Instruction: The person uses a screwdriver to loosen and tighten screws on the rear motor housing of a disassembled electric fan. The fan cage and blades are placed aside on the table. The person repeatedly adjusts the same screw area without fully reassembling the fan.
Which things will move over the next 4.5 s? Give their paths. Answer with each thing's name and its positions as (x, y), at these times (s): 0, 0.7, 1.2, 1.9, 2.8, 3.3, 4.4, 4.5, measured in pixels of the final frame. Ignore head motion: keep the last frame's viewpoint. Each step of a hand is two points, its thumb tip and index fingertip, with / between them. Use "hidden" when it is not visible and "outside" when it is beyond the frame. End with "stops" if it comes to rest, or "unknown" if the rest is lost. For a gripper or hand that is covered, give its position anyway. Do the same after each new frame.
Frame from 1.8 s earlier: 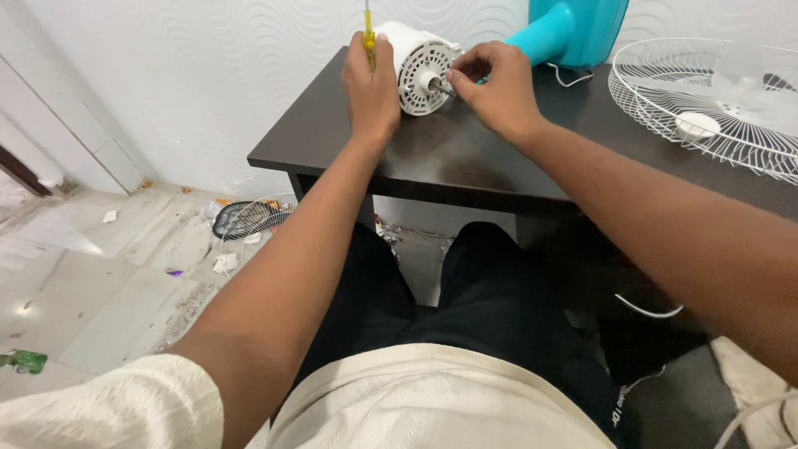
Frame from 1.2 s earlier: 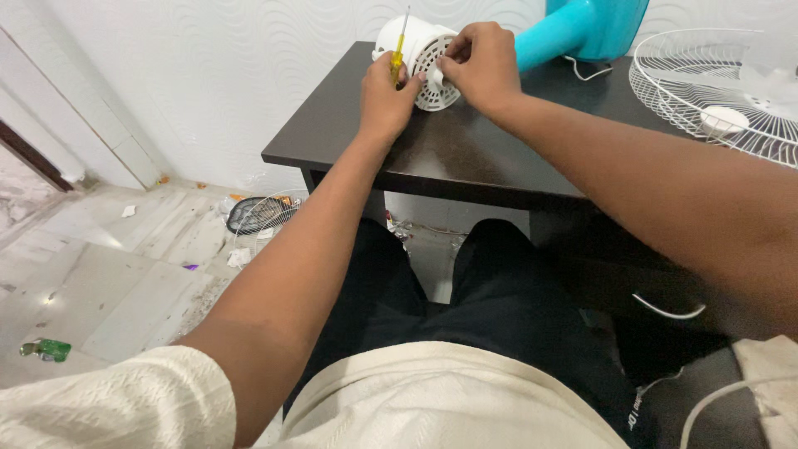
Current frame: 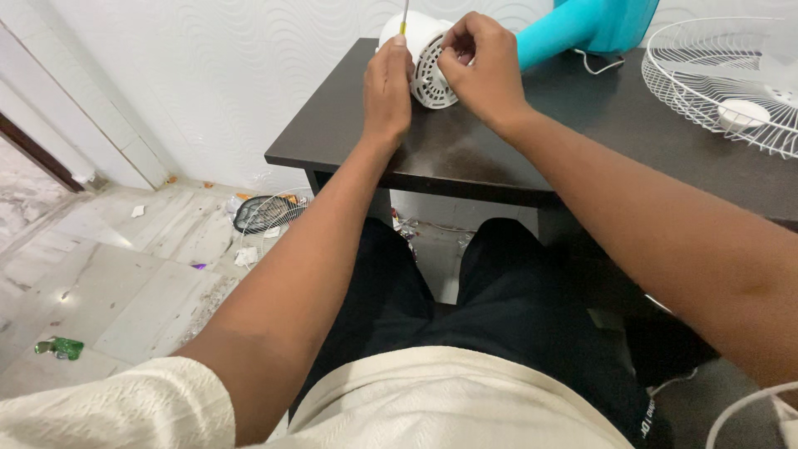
yellow screwdriver: (403, 30) (428, 32) (489, 8) (463, 9) (486, 10) (463, 50) (497, 58) (508, 63)
left hand: (401, 39)/(408, 71) (391, 36)/(404, 18) (419, 77)/(416, 35) (413, 79)/(419, 34) (417, 78)/(422, 36) (420, 79)/(422, 37) (448, 76)/(453, 45) (460, 86)/(468, 59)
right hand: (445, 50)/(450, 45) (445, 48)/(447, 37) outside/(515, 1) (491, 5)/(500, 12) (467, 22)/(479, 28) (444, 61)/(459, 55) (478, 66)/(497, 63) (491, 73)/(513, 71)

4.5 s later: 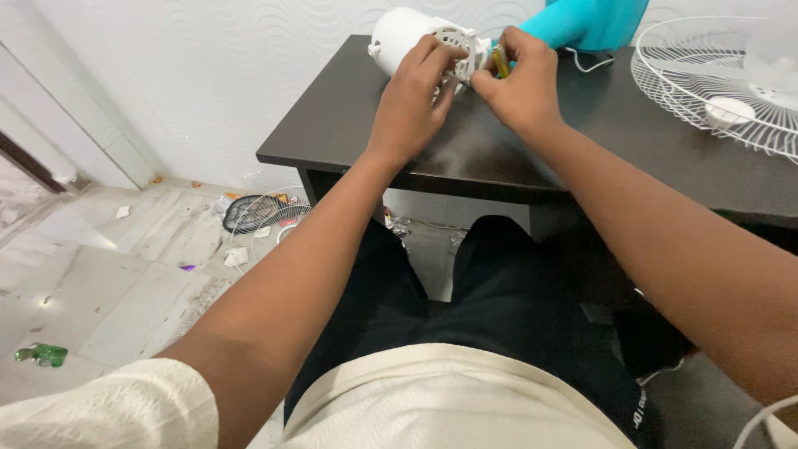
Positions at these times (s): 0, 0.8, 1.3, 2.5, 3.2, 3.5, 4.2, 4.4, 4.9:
yellow screwdriver: (500, 60) (727, 40) (667, 143) (708, 157) (638, 121) (761, 6) (710, 59) (693, 67) (693, 75)
teal fan body with white motor housing: (415, 45) (436, 55) stops
left hand: (452, 82)/(460, 55) (510, 117)/(525, 93) (589, 168)/(592, 148) (596, 162)/(601, 146) (621, 129)/(620, 114) (620, 118)/(621, 105) stops
right hand: (483, 70)/(505, 67) (691, 58)/(696, 49) (657, 156)/(664, 146) (720, 168)/(741, 153) (641, 138)/(655, 124) (716, 34)/(708, 26) (692, 84)/(698, 68) (689, 87)/(692, 66) (683, 94)/(694, 72)

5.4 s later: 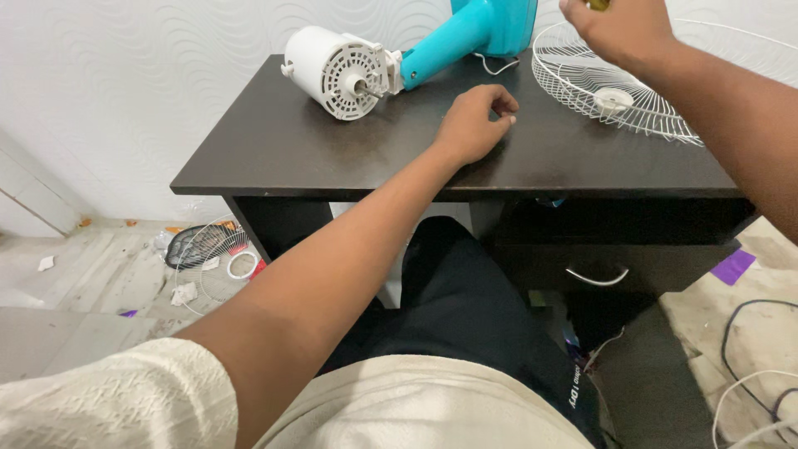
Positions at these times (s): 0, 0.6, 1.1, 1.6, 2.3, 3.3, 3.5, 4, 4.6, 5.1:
yellow screwdriver: (598, 4) (415, 23) (373, 126) (360, 120) (357, 120) (363, 128) (354, 123) stops
teal fan body with white motor housing: (338, 74) (338, 74) (345, 93) stops
left hand: (510, 120)/(510, 108) (459, 146)/(449, 137) (346, 145)/(328, 50) (348, 131)/(329, 55) (337, 121)/(331, 55) (328, 121)/(328, 54) (328, 121)/(328, 54) (322, 113)/(327, 56) (316, 90)/(326, 54) (328, 76)/(336, 54)
right hand: (565, 18)/(580, 12) (428, 19)/(428, 22) (375, 119)/(377, 133) (367, 116)/(365, 134) (364, 122)/(364, 135) (357, 133)/(360, 117) (362, 123)/(365, 132) (352, 131)/(347, 114) (363, 149)/(348, 121) (346, 119)/(356, 133)

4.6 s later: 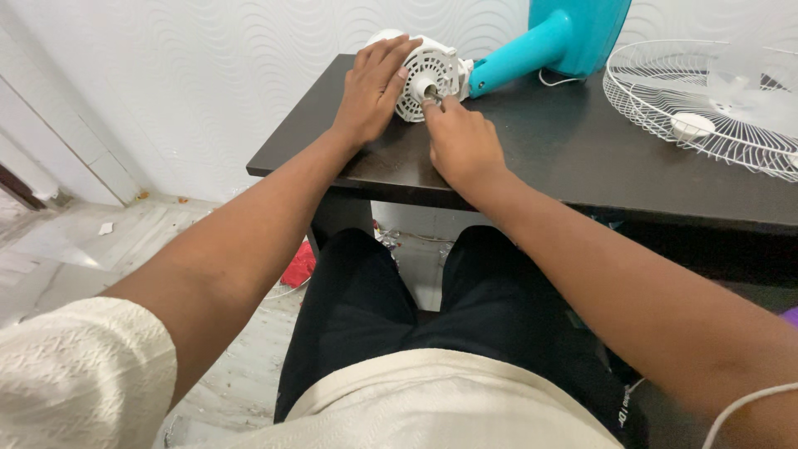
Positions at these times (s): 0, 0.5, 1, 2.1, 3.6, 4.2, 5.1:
teal fan body with white motor housing: (421, 77) (424, 78) (420, 78) (415, 80) (409, 67) stops
left hand: (402, 74)/(416, 40) (415, 62)/(425, 41) (427, 45)/(421, 44) (429, 45)/(425, 46) (406, 98)/(411, 106) (413, 98)/(427, 109) (422, 96)/(430, 106)
right hand: (439, 135)/(429, 107) (426, 104)/(433, 120) (419, 106)/(422, 109) (418, 120)/(418, 112) (434, 114)/(426, 97) (429, 116)/(419, 101) (441, 118)/(446, 113)

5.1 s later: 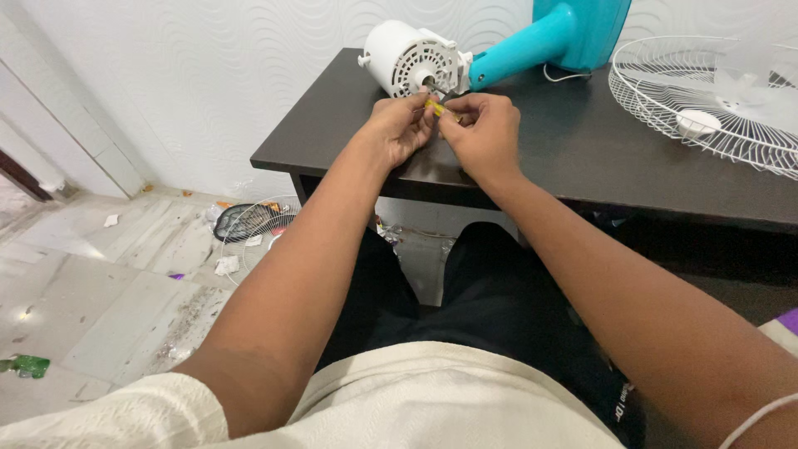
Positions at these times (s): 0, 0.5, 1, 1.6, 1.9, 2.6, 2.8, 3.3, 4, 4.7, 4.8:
yellow screwdriver: (438, 109) (439, 105) (439, 103) (438, 106) (434, 102) (440, 108) (433, 102) (436, 103) (432, 101) (420, 101) (421, 102)
left hand: (423, 91)/(431, 100) (433, 88)/(436, 101) (435, 86)/(437, 100) (435, 88)/(435, 98) (429, 89)/(433, 99) (427, 87)/(428, 97) (424, 91)/(428, 97) (429, 85)/(428, 97) (424, 87)/(425, 92) (376, 34)/(361, 21) (380, 41)/(363, 30)
right hand: (442, 113)/(447, 108) (448, 107)/(447, 107) (449, 104)/(446, 106) (439, 113)/(447, 103) (439, 106)/(447, 98) (441, 115)/(446, 98) (443, 106)/(449, 101) (443, 110)/(448, 99) (439, 98)/(444, 126) (428, 105)/(438, 123) (428, 108)/(439, 119)

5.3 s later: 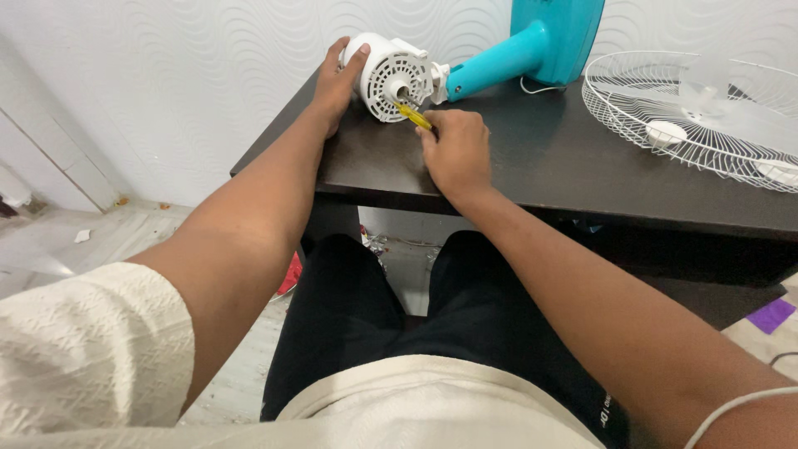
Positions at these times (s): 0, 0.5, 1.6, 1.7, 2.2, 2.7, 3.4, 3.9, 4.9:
yellow screwdriver: (414, 116) (405, 107) (411, 115) (401, 108) (399, 124) (402, 137) (418, 116) stops
left hand: (365, 49)/(346, 39) (365, 50)/(346, 40) (363, 50)/(345, 40) (362, 51)/(345, 40) (364, 49)/(345, 39) (352, 62)/(327, 64) (404, 104)/(415, 113) (401, 99)/(416, 108) (402, 97)/(414, 106)
right hand: (417, 126)/(421, 116) (413, 108)/(412, 99) (418, 125)/(404, 109) (419, 127)/(400, 114) (403, 110)/(403, 95) (403, 144)/(414, 142) (415, 110)/(418, 104) (416, 110)/(416, 98) (411, 111)/(417, 95)

